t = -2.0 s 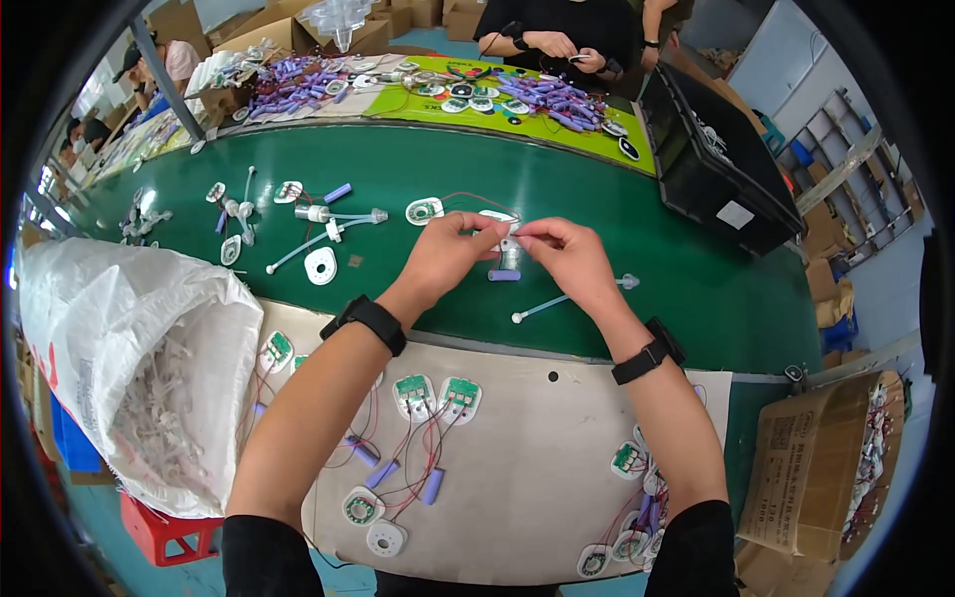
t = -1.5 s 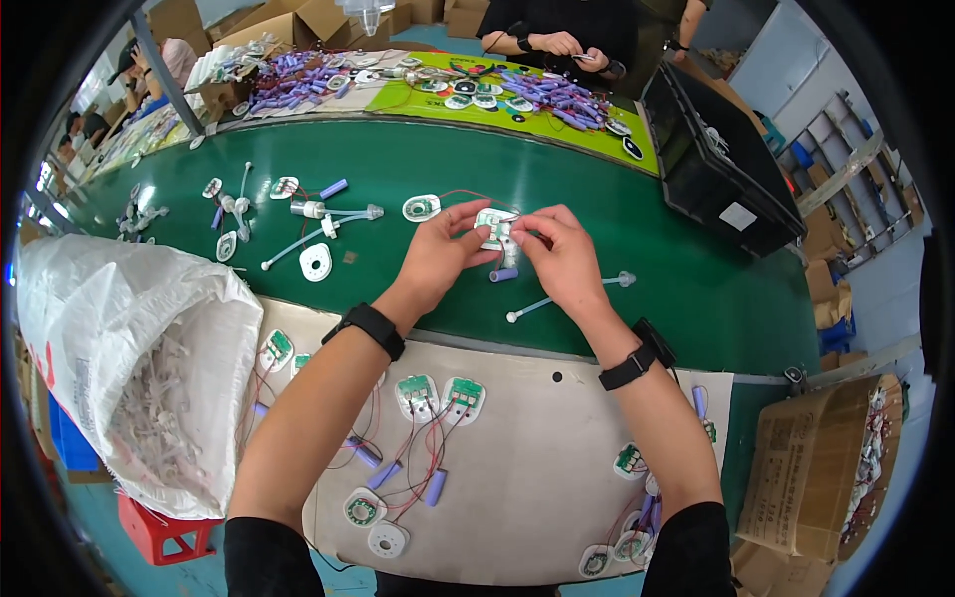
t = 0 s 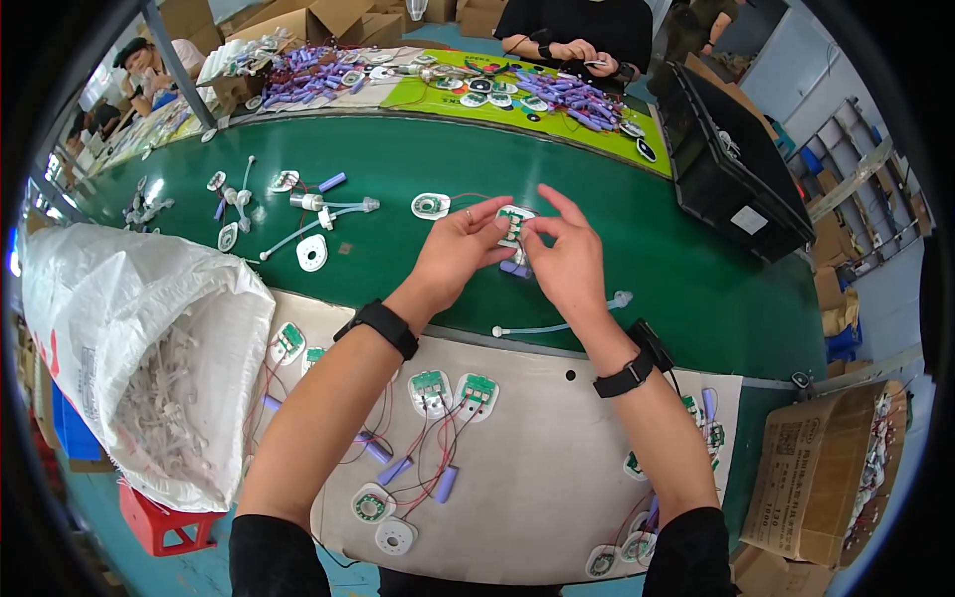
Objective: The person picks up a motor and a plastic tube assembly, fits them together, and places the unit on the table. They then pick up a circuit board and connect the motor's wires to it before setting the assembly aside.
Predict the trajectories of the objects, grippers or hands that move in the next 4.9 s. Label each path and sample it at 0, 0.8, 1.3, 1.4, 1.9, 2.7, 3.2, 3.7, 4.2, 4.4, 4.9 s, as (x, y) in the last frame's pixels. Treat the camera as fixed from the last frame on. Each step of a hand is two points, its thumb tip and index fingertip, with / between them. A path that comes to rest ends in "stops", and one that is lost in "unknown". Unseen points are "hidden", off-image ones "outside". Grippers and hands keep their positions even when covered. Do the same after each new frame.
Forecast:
green circuit board on white plate with wired battery: (513, 225) (501, 224) (485, 211) (482, 216) (406, 161) (376, 183) stops
pump motor with attached tube assembly: (546, 328) (577, 318) (561, 319) (557, 318) (627, 309) (729, 453) (575, 525) (569, 494) (570, 486) (565, 472) (550, 503)
left hand: (503, 223)/(509, 204) (509, 243)/(503, 202) (481, 237)/(481, 192) (482, 240)/(482, 196) (413, 174)/(399, 141) (318, 525)/(320, 495) (413, 557)/(415, 545) (382, 523)/(390, 509) (574, 498)/(560, 478) (565, 465)/(544, 454) (473, 493)/(455, 466)
right hand: (526, 234)/(525, 227) (528, 230)/(526, 222) (503, 221)/(504, 213) (503, 220)/(504, 212) (616, 230)/(611, 222) (829, 346)/(801, 285) (568, 492)/(558, 480) (568, 452)/(560, 440) (572, 460)/(563, 446) (572, 469)/(560, 451) (596, 459)/(581, 439)

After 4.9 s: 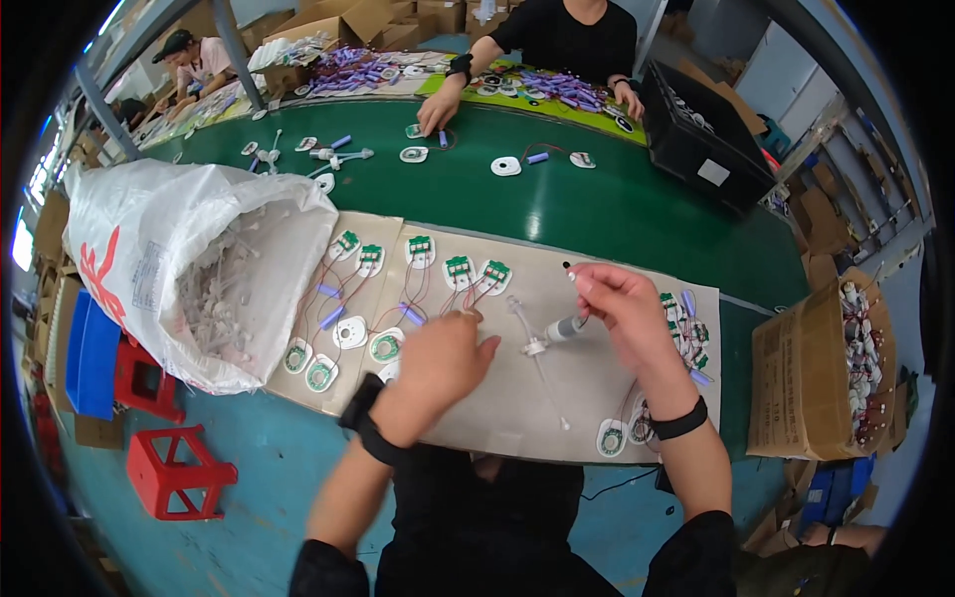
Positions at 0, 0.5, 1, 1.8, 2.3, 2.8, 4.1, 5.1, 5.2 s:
pump motor with attached tube assembly: (558, 331) (676, 169) (669, 173) (562, 166) (542, 175) (538, 175) (551, 131) stops
green circuit board on white plate with wired battery: (582, 160) (582, 160) (583, 164) (547, 154) (540, 152) (539, 155) (508, 121) stops
left hand: (496, 339)/(482, 321) (560, 162)/(563, 154) (575, 172)/(581, 158) (540, 149)/(545, 156) (532, 151)/(534, 146) (536, 154)/(537, 146) (479, 173)/(458, 181) (455, 390)/(452, 356) (460, 393)/(461, 359)
right hand: (587, 280)/(575, 275) (690, 142)/(677, 135) (680, 164)/(671, 162) (579, 165)/(577, 165) (548, 165)/(548, 159) (547, 166)/(546, 161) (751, 300)/(753, 276) (869, 399)/(863, 374) (869, 412)/(865, 385)

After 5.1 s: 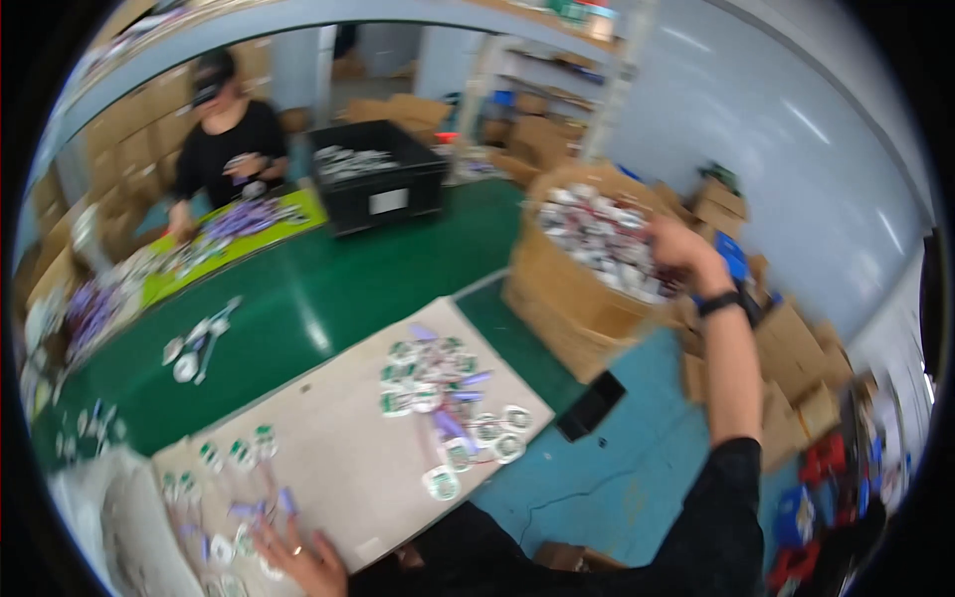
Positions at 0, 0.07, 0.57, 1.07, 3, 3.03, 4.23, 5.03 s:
silver and white pump motor with red wire: hidden hidden hidden hidden (279, 386) (277, 391) (325, 407) (327, 449)
clear plastic tube assembly with white valve: hidden hidden hidden hidden (113, 512) (118, 513) (314, 453) (315, 484)
left hand: (314, 535)/(288, 514) (320, 534)/(295, 512) (324, 530)/(308, 513) (220, 553)/(201, 535) (105, 509)/(103, 494) (110, 508)/(108, 494) (303, 449)/(304, 436) (305, 469)/(303, 455)
right hand: (659, 249)/(636, 239) (670, 257)/(647, 243) (688, 212)/(693, 195) (498, 267)/(474, 231) (280, 398)/(267, 378) (278, 403)/(266, 385) (332, 427)/(314, 394) (333, 458)/(311, 444)

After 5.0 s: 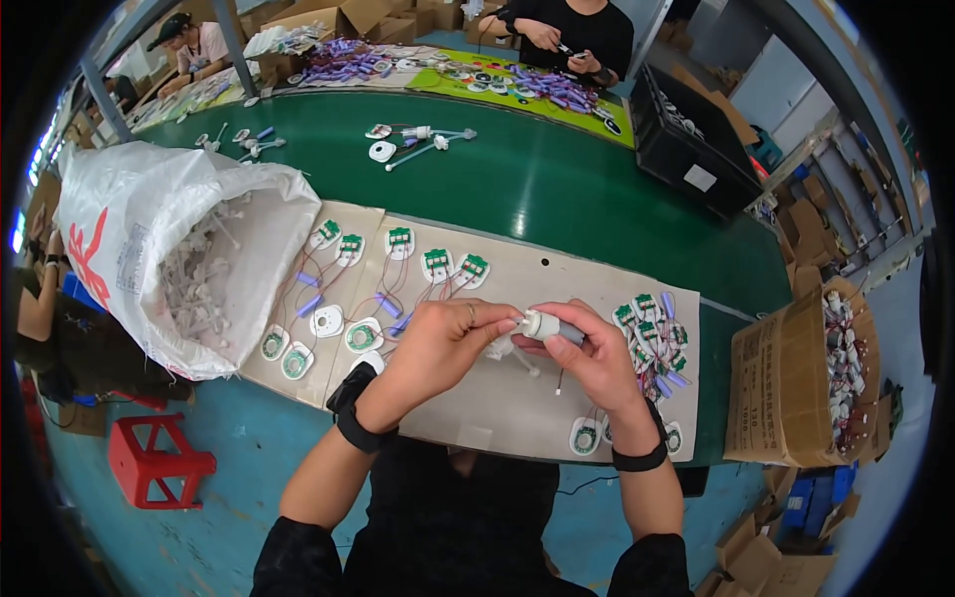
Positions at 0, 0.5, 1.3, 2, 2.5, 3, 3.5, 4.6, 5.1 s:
silver and white pump motor with red wire: (548, 327) (549, 330) (549, 328) (593, 216) (609, 223) (619, 228) hidden hidden hidden
clear plastic tube assembly with white valve: (501, 346) (502, 350) (510, 355) (557, 244) (582, 216) (598, 197) hidden (608, 215) (598, 216)
green circuit board on white plate with wired battery: (472, 270) (472, 270) (472, 270) (472, 270) (482, 272) (567, 158) (532, 162) stops
left hand: (509, 326)/(514, 313) (509, 330)/(515, 319) (519, 330)/(519, 321) (533, 224)/(516, 195) (476, 278)/(478, 255) (567, 156)/(565, 153) (527, 154)/(527, 149) (527, 166)/(530, 153) (528, 167)/(529, 153)
right hand: (547, 340)/(534, 310) (551, 342)/(536, 315) (556, 343)/(542, 308) (621, 164)/(596, 177) (604, 178)/(600, 187) (618, 180)/(615, 183) (564, 171)/(565, 172) (547, 173)/(545, 168) (541, 173)/(540, 170)

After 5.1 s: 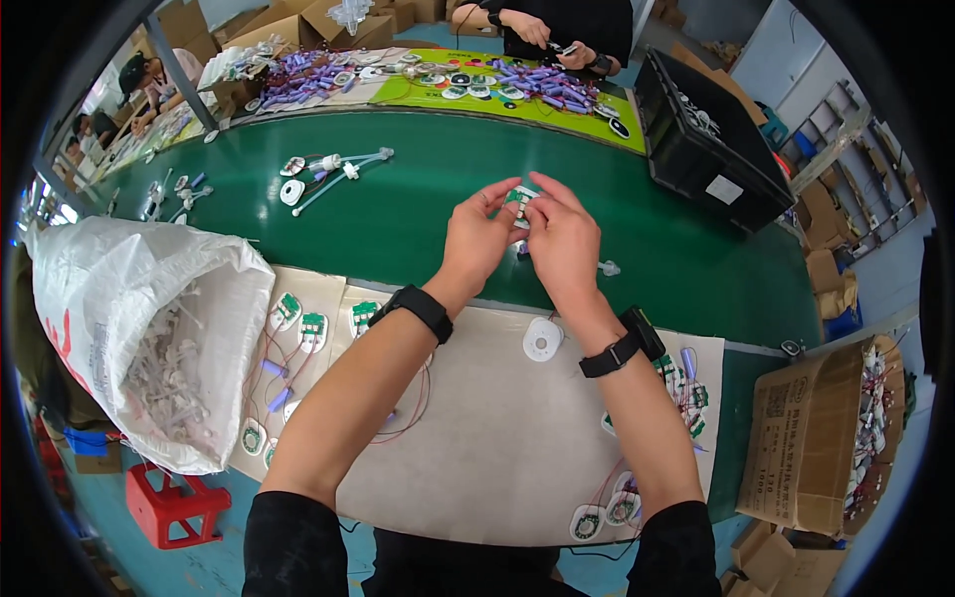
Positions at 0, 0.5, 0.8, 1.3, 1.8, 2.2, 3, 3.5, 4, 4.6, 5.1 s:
silver and white pump motor with red wire: hidden (536, 233) (453, 185) stops
clear plastic tube assembly with white valve: (607, 267) (564, 252) (486, 193) stops
green circuit board on white plate with wired battery: (521, 203) (495, 174) (425, 174) (407, 161) stops
silver and white pump motor with red wire: hidden hidden hidden (891, 463) (870, 422) (899, 430) (834, 386) (709, 492) (547, 452) (500, 434) (526, 435)
left hand: (516, 204)/(517, 183) (488, 167)/(492, 151) (415, 159)/(413, 144) (369, 473)/(392, 430) (390, 459)/(376, 434) (372, 458)/(377, 434) (557, 492)/(564, 448) (489, 480)/(498, 452) (188, 352)/(189, 331) (193, 355)/(192, 333) (214, 349)/(221, 348)
right hand: (534, 212)/(532, 208) (573, 205)/(573, 187) (637, 251)/(632, 230) unknown

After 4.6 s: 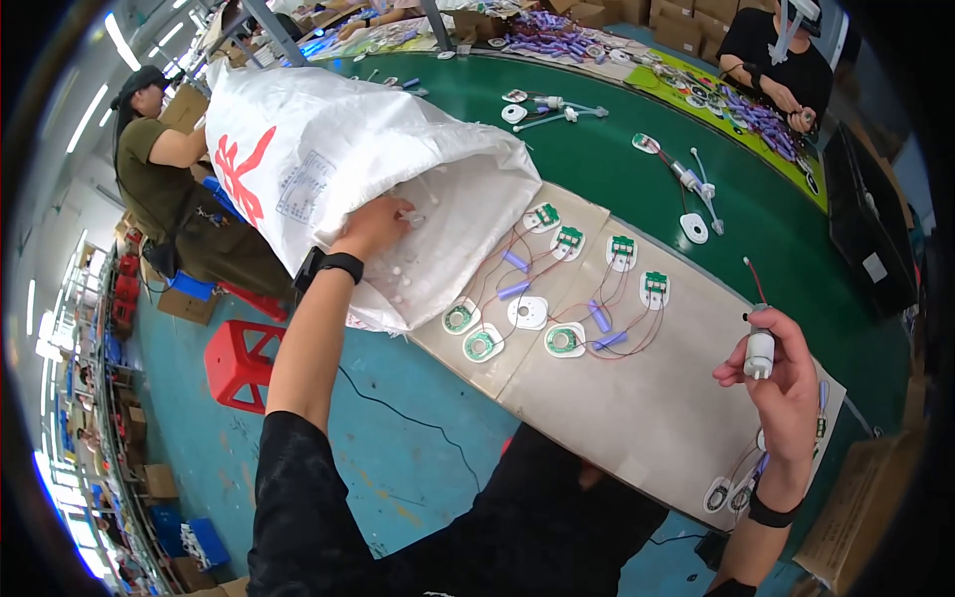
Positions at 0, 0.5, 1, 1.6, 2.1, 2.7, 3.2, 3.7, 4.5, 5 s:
silver and white pump motor with red wire: (760, 348) (778, 350) (768, 362) (781, 311) (817, 332) (802, 343) (805, 354) (800, 366) (823, 279) (838, 292)
clear plastic tube assembly with white valve: hidden (458, 234) (466, 254) (569, 184) (764, 316) (756, 338) (761, 343) (756, 353) (792, 292) (803, 304)
green circuit board on white plate with wired battery: (655, 288) (655, 288) (655, 288) (655, 288) (655, 288) (655, 288) (655, 288) (655, 288) (648, 288) (758, 240)
left hand: (405, 224)/(410, 206) (445, 224)/(446, 227) (482, 235)/(450, 244) (572, 167)/(584, 163) (777, 339)/(770, 307) (771, 358)/(769, 337) (777, 365)/(781, 341) (767, 376)/(773, 348) (645, 288)/(646, 261) (761, 262)/(758, 234)
right hand: (755, 368)/(753, 313) (755, 362)/(762, 315) (778, 371)/(769, 334) (786, 322)/(783, 274) (823, 332)/(821, 312) (808, 347)/(807, 323) (803, 360)/(811, 337) (802, 374)/(810, 346) (837, 249)/(824, 252) (854, 260)/(847, 251)

